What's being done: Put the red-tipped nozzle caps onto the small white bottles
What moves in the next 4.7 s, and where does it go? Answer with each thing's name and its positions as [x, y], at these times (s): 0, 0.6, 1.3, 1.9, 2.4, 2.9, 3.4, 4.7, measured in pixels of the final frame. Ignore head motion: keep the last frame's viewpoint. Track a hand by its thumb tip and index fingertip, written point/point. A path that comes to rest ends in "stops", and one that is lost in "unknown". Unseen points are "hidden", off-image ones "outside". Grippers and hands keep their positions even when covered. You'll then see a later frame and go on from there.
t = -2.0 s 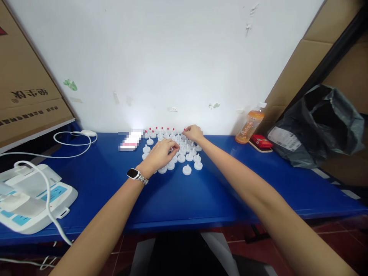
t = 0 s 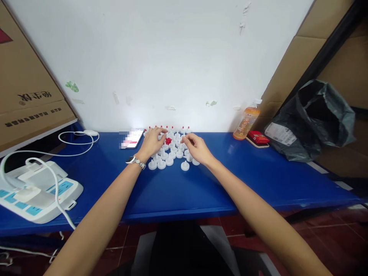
white nozzle cap with red tip: [185, 141] [188, 155] hidden hidden hidden hidden hidden hidden
white nozzle cap with red tip: [189, 131] [189, 131] [189, 131] [190, 130] [190, 128] [183, 142] [180, 145] [190, 144]
left hand: [166, 135]/[168, 134] [181, 148]/[181, 150] [182, 150]/[182, 150] [181, 152]/[180, 151] [180, 143]/[179, 147] [180, 141]/[178, 143] [176, 137]/[173, 147] [184, 143]/[183, 148]
right hand: [183, 137]/[182, 143] [189, 160]/[186, 157] [186, 147]/[185, 148] [191, 132]/[191, 130] [190, 126]/[190, 127] [180, 144]/[179, 138] [176, 150]/[175, 143] [187, 138]/[189, 149]

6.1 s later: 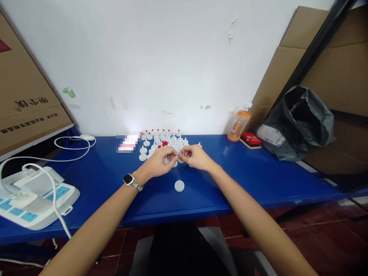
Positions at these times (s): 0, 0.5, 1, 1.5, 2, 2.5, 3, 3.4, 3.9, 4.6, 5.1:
white nozzle cap with red tip: [178, 133] [178, 133] [178, 133] [179, 132] [177, 135] [174, 147] [182, 141] [181, 149] hidden hidden hidden
left hand: [176, 156]/[176, 158] [187, 176]/[175, 174] [182, 160]/[171, 159] [168, 143]/[163, 153] [166, 141]/[163, 151] [176, 148]/[173, 156] [164, 136]/[163, 137] [168, 147]/[166, 149] [170, 159]/[168, 160] [169, 146]/[165, 147] [169, 148]/[165, 152]
right hand: [181, 157]/[180, 158] [182, 157]/[180, 156] [184, 141]/[184, 143] [178, 131]/[179, 132] [176, 128]/[174, 130] [172, 137]/[173, 143] [180, 140]/[181, 142] [178, 149]/[179, 150] [177, 155]/[179, 158] [176, 131]/[177, 133] [169, 129]/[169, 129]

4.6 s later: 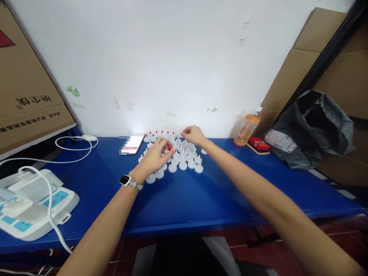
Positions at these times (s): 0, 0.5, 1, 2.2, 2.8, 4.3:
white nozzle cap with red tip: [174, 135] [174, 133] hidden [183, 143] [182, 141] [177, 151]
left hand: [176, 149]/[172, 150] [176, 152]/[172, 155] [173, 144]/[174, 149] [181, 137]/[179, 147] [178, 137]/[175, 143] [174, 145]/[169, 156]
right hand: [183, 133]/[183, 135] [175, 131]/[175, 131] unknown

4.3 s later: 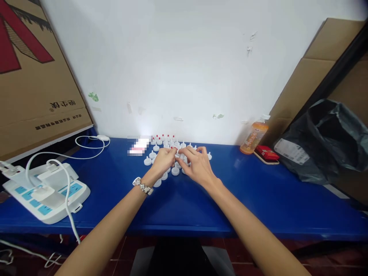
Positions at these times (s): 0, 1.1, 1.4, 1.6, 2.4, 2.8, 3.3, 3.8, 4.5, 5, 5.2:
white nozzle cap with red tip: [179, 155] [195, 149] [196, 152] [186, 162] hidden hidden hidden hidden hidden hidden hidden
white nozzle cap with red tip: [174, 139] [174, 139] [174, 139] [174, 139] [174, 139] [174, 139] [174, 139] [178, 138] [176, 130] [185, 153] [187, 155]
left hand: [177, 149]/[172, 159] [170, 137]/[169, 142] [173, 144]/[174, 145] [177, 157]/[175, 158] [171, 162]/[173, 160] [180, 177]/[181, 162] [176, 162]/[174, 156] [168, 142]/[167, 146] [167, 145]/[166, 150] [181, 154]/[180, 156] [185, 162]/[183, 165]
right hand: [178, 157]/[177, 155] [192, 150]/[194, 150] [191, 153]/[191, 154] [185, 165]/[185, 165] [179, 166]/[181, 154] [179, 162]/[180, 151] [181, 157]/[182, 147] [178, 134]/[179, 136] [175, 129]/[175, 130] [187, 142]/[181, 150] [187, 143]/[181, 151]

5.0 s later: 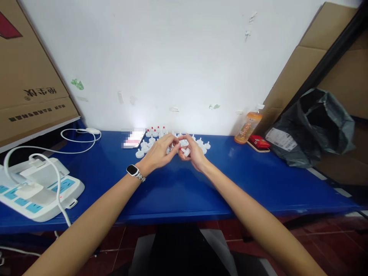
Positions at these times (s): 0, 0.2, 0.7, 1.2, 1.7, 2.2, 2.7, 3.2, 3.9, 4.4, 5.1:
white nozzle cap with red tip: [164, 131] [164, 131] [164, 131] [164, 131] [164, 131] [163, 130] [169, 124] [184, 145] [189, 138] [191, 142] hidden
left hand: [179, 144]/[178, 147] [184, 152]/[182, 155] [164, 128]/[163, 135] [164, 134]/[167, 135] [155, 136]/[159, 136] [155, 137]/[156, 140] [160, 136]/[160, 140] [178, 143]/[175, 149] [162, 126]/[161, 140] [170, 131]/[170, 132] [158, 138]/[158, 145]
right hand: [185, 131]/[179, 140] [185, 133]/[179, 142] [190, 137]/[188, 137] [180, 148]/[178, 147] [177, 146]/[175, 144] [164, 128]/[166, 126] [168, 123]/[168, 124] [180, 149]/[178, 145] [181, 142]/[186, 139] [185, 144]/[186, 143] [182, 143]/[180, 143]

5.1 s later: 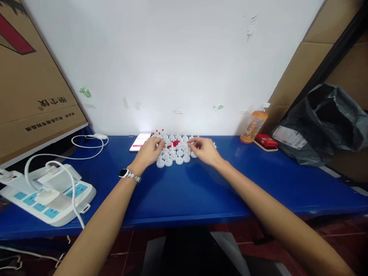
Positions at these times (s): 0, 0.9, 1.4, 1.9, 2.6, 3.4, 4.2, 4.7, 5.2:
white nozzle cap with red tip: [163, 133] [162, 132] [187, 141] [191, 147] [196, 148] [194, 160] hidden hidden hidden
white nozzle cap with red tip: [158, 134] [158, 134] [158, 134] [158, 134] [158, 134] [158, 134] [163, 134] [166, 128] [192, 142]
left hand: [165, 142]/[164, 149] [160, 143]/[158, 151] [176, 136]/[174, 142] [191, 152]/[187, 158] [182, 140]/[179, 149] [171, 140]/[170, 145] [159, 144]/[157, 150] [160, 142]/[158, 148] [190, 140]/[187, 144]
right hand: [188, 146]/[186, 146] [161, 129]/[162, 130] [188, 135]/[189, 138] unknown

